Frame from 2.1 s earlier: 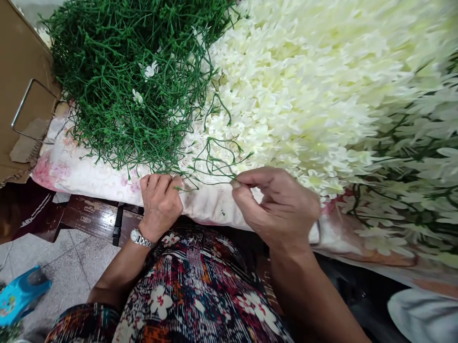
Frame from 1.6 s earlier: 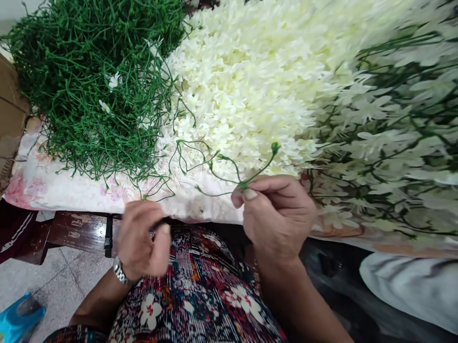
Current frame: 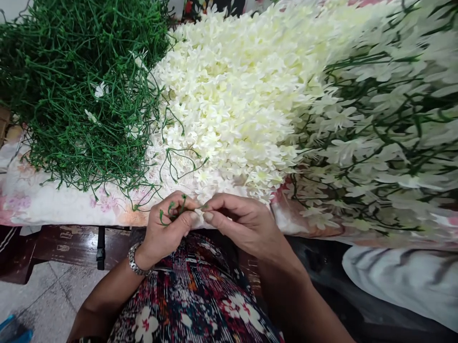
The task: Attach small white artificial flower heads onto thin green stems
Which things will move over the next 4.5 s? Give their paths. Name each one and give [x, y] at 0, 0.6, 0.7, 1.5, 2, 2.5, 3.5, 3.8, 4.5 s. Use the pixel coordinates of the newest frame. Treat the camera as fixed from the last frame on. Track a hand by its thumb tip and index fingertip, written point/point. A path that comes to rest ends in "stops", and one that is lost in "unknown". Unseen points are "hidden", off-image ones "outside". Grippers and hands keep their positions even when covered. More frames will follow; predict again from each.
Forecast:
thin green branched stem: [175, 209] [146, 206] [147, 206] [162, 209] [164, 211] [170, 215] [164, 203] [163, 203] [165, 199]
small white flower head: [200, 213] [171, 202] [172, 205] [185, 212] [186, 215] [191, 217] [209, 206] [204, 203] hidden
left hand: [198, 214]/[198, 213] [165, 205]/[162, 208] [166, 206]/[161, 208] [183, 212]/[180, 218] [183, 215]/[180, 221] [188, 223]/[188, 223] [177, 207]/[174, 207] [170, 208]/[178, 198] [175, 206]/[179, 189]
right hand: [206, 215]/[204, 219] [202, 198]/[201, 200] [194, 199]/[194, 203] [194, 215]/[192, 213] [192, 217]/[191, 217] [196, 220]/[197, 220] [212, 211]/[214, 210] [209, 208]/[209, 207] [186, 225]/[173, 215]

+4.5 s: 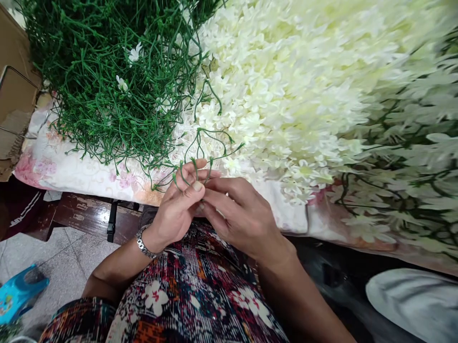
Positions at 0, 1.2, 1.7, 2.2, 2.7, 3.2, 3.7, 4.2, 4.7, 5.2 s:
thin green branched stem: [192, 177] [200, 206] [197, 206] [196, 235] [250, 245] [198, 206] [209, 204] [206, 209] [209, 215] [213, 221]
left hand: [205, 183]/[210, 167] [199, 209]/[203, 212] [194, 207]/[194, 212] [189, 232]/[189, 244] [172, 223]/[177, 228] [184, 207]/[187, 206] [173, 185]/[178, 173] [208, 210]/[222, 206] [204, 216]/[211, 216] [213, 225]/[225, 220]
right hand: [209, 207]/[198, 194] [204, 213]/[206, 206] [202, 211]/[203, 207] [207, 239]/[201, 241] [256, 242]/[244, 245] [212, 215]/[202, 207] [216, 211]/[206, 204] [211, 210]/[206, 217] [207, 226]/[213, 219] [222, 225]/[224, 232]

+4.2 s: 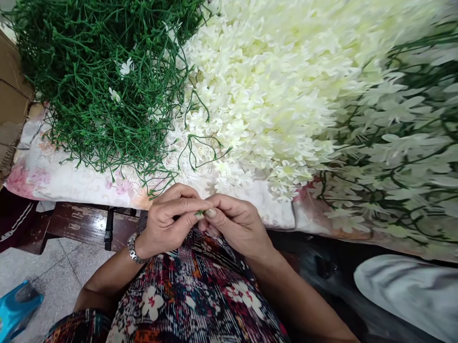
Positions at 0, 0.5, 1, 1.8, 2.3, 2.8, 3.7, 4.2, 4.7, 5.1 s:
thin green branched stem: [201, 212] [204, 218] [208, 223] [209, 232] [210, 230] [202, 226] [208, 233] [212, 237] [210, 238] [191, 214]
left hand: [202, 214]/[215, 209] [199, 219]/[205, 218] [208, 228]/[219, 222] [203, 228]/[209, 232] [206, 228]/[205, 239] [197, 226]/[196, 239] [198, 239]/[208, 234] [209, 238]/[210, 247] [197, 227]/[203, 235] [188, 218]/[195, 218]
right hand: [205, 213]/[201, 220] [203, 229]/[208, 222] [216, 227]/[218, 234] [214, 235]/[217, 238] [216, 233]/[217, 239] [211, 240]/[209, 233] [212, 241]/[212, 246] [213, 241]/[220, 254] [266, 256]/[270, 277] [215, 230]/[216, 231]

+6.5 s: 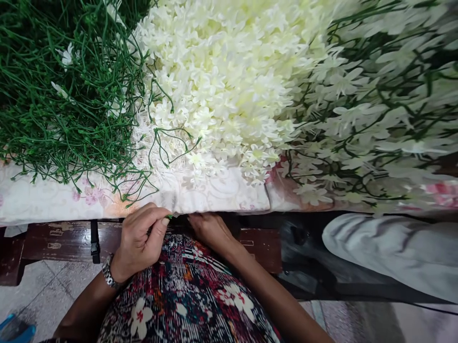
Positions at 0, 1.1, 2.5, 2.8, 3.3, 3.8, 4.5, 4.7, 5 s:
thin green branched stem: [169, 216] [181, 208] [171, 207] [171, 212] [178, 217] [181, 212] [188, 213] [187, 210] [171, 203]
small white flower head: hidden hidden [209, 210] [199, 214] [194, 213] [193, 203] [191, 200] stops
left hand: [164, 222]/[172, 218] [189, 245]/[179, 196] [183, 206]/[193, 202] [183, 209]/[192, 206] [180, 211]/[191, 210] [181, 206]/[192, 206] [180, 204]/[188, 210] [182, 203]/[189, 208] [180, 202]/[187, 204]
right hand: [194, 218]/[188, 216] [203, 208]/[202, 207] [216, 209]/[209, 209] [208, 214]/[202, 214] [202, 214]/[196, 215] [201, 206]/[196, 207] [196, 204]/[193, 204] [196, 202]/[193, 203] [202, 205]/[197, 201]

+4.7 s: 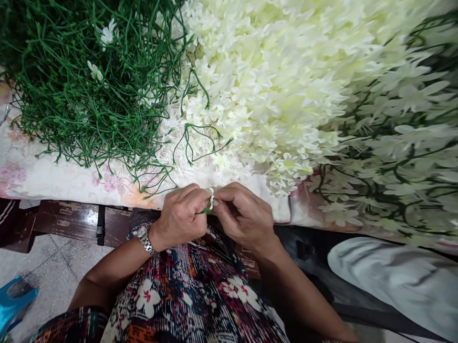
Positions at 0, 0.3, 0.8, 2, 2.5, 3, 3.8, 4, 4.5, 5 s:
thin green branched stem: [206, 210] [192, 200] [192, 199] [195, 199] [190, 200] [214, 216] [206, 200] [200, 205] [208, 195] [210, 198]
small white flower head: [211, 198] [214, 200] [213, 201] [207, 201] [217, 204] [221, 223] [198, 222] [193, 231] [216, 220] [216, 216]
small white flower head: hidden hidden hidden hidden hidden hidden hidden hidden [231, 177] [222, 184]
left hand: [202, 201]/[209, 208] [201, 200]/[208, 204] [203, 199]/[205, 207] [200, 198]/[201, 209] [197, 195]/[209, 188] [212, 220]/[227, 219] [200, 202]/[210, 202] [200, 208]/[208, 208] [212, 195]/[230, 181] [208, 193]/[224, 192]
right hand: [217, 202]/[215, 203] [225, 207]/[222, 202] [222, 205]/[216, 206] [218, 202]/[212, 207] [233, 213]/[226, 203] [227, 224]/[222, 221] [239, 172]/[232, 174] [239, 176]/[234, 175] [242, 185]/[236, 181] [238, 193]/[234, 186]

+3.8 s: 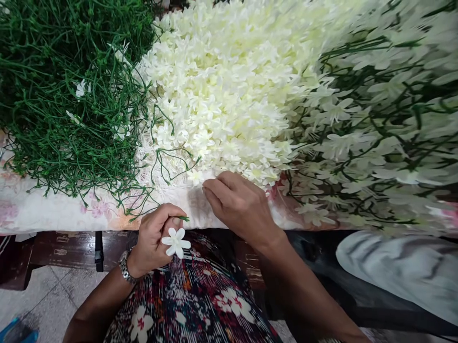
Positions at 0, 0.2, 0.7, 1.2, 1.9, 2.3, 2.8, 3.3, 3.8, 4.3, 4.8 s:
thin green branched stem: [182, 219] [178, 225] [182, 216] [186, 218] [168, 211] [169, 210] [175, 215] [175, 215] [174, 216] [179, 223] [187, 231]
small white flower head: [176, 242] [173, 252] [190, 239] [192, 234] [171, 230] [173, 220] [172, 228] [171, 225] [166, 228] [176, 243] [188, 253]
small white flower head: hidden hidden [202, 195] [194, 203] [184, 205] [188, 208] [193, 211] [194, 212] [199, 220] [195, 227] [197, 229]
left hand: [177, 222]/[186, 221] [178, 228]/[184, 227] [186, 214]/[198, 201] [183, 213]/[196, 211] [178, 208]/[176, 207] [186, 212]/[178, 210] [190, 221]/[185, 216] [193, 221]/[186, 217] [188, 220]/[191, 218] [193, 231]/[192, 228] [188, 230]/[196, 232]
right hand: [212, 188]/[208, 190] [212, 193]/[208, 192] [213, 201]/[206, 199] [211, 209]/[204, 205] [206, 210]/[200, 214] [211, 224]/[210, 223] [199, 215]/[200, 216] [199, 217]/[202, 216] [203, 222]/[206, 222] [200, 232]/[199, 228] [201, 232]/[196, 230]

